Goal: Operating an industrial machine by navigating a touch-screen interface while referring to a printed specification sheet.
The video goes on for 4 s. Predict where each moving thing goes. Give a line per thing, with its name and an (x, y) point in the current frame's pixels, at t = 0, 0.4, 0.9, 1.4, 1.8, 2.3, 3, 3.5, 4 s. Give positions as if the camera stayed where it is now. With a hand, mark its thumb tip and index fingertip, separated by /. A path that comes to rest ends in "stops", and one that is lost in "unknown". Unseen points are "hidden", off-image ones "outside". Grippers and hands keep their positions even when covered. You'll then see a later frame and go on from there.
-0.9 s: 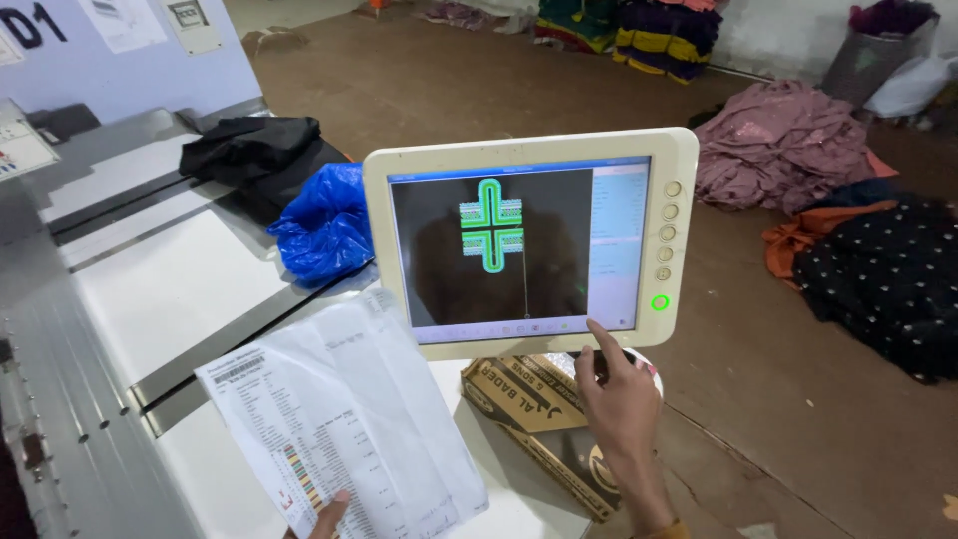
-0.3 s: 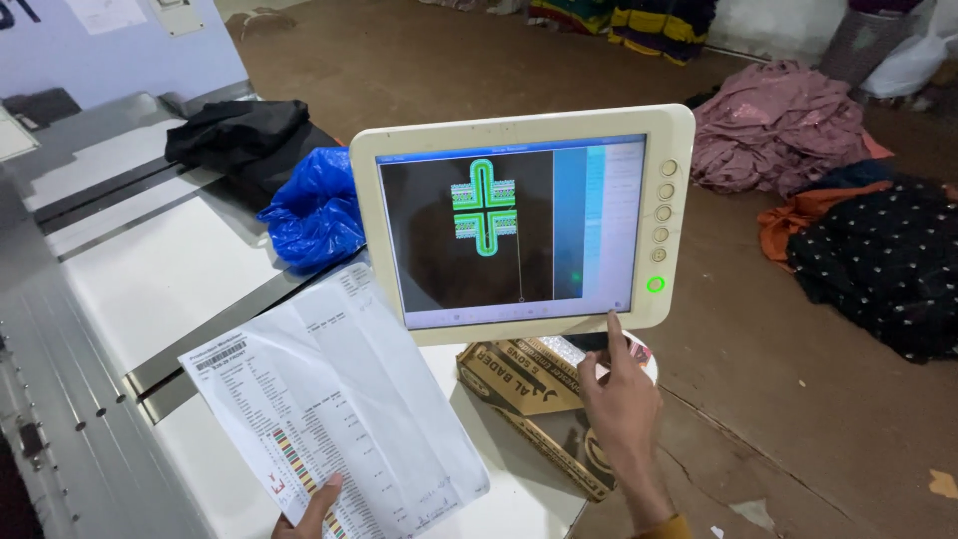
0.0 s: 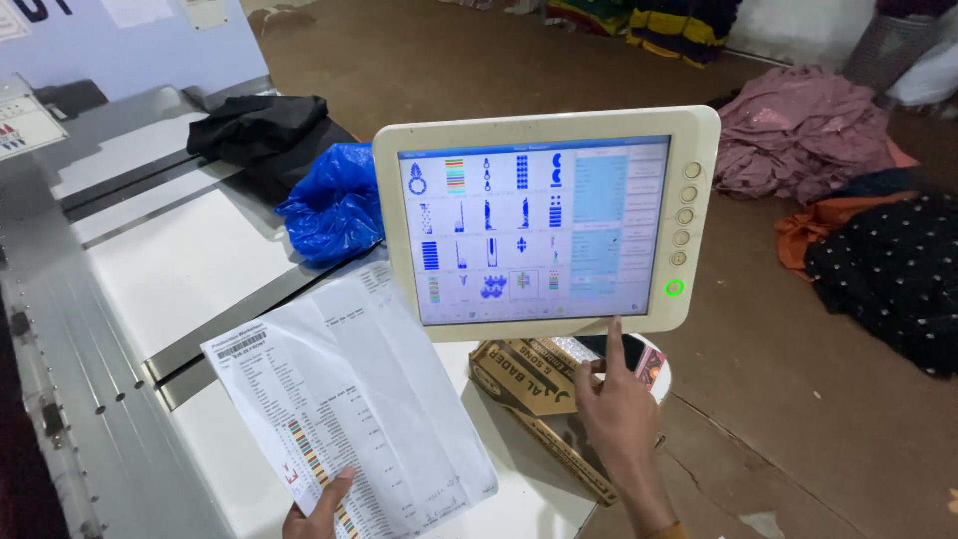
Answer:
printed specification sheet: (350, 404) (350, 404) (341, 409) (324, 419) (320, 425) (318, 426) (328, 424) stops
left hand: (351, 466)/(337, 482) (352, 467)/(340, 472) (345, 472)/(334, 474) (329, 481)/(323, 488) (326, 486)/(320, 492) (323, 489)/(316, 493) (329, 484)/(322, 489) (328, 488)/(321, 493) (330, 487)/(321, 499)
right hand: (583, 364)/(619, 317) (547, 368)/(575, 317) (548, 361)/(559, 314) (531, 342)/(555, 294) (481, 371)/(488, 327) (464, 377)/(470, 318) (487, 389)/(490, 324) stops

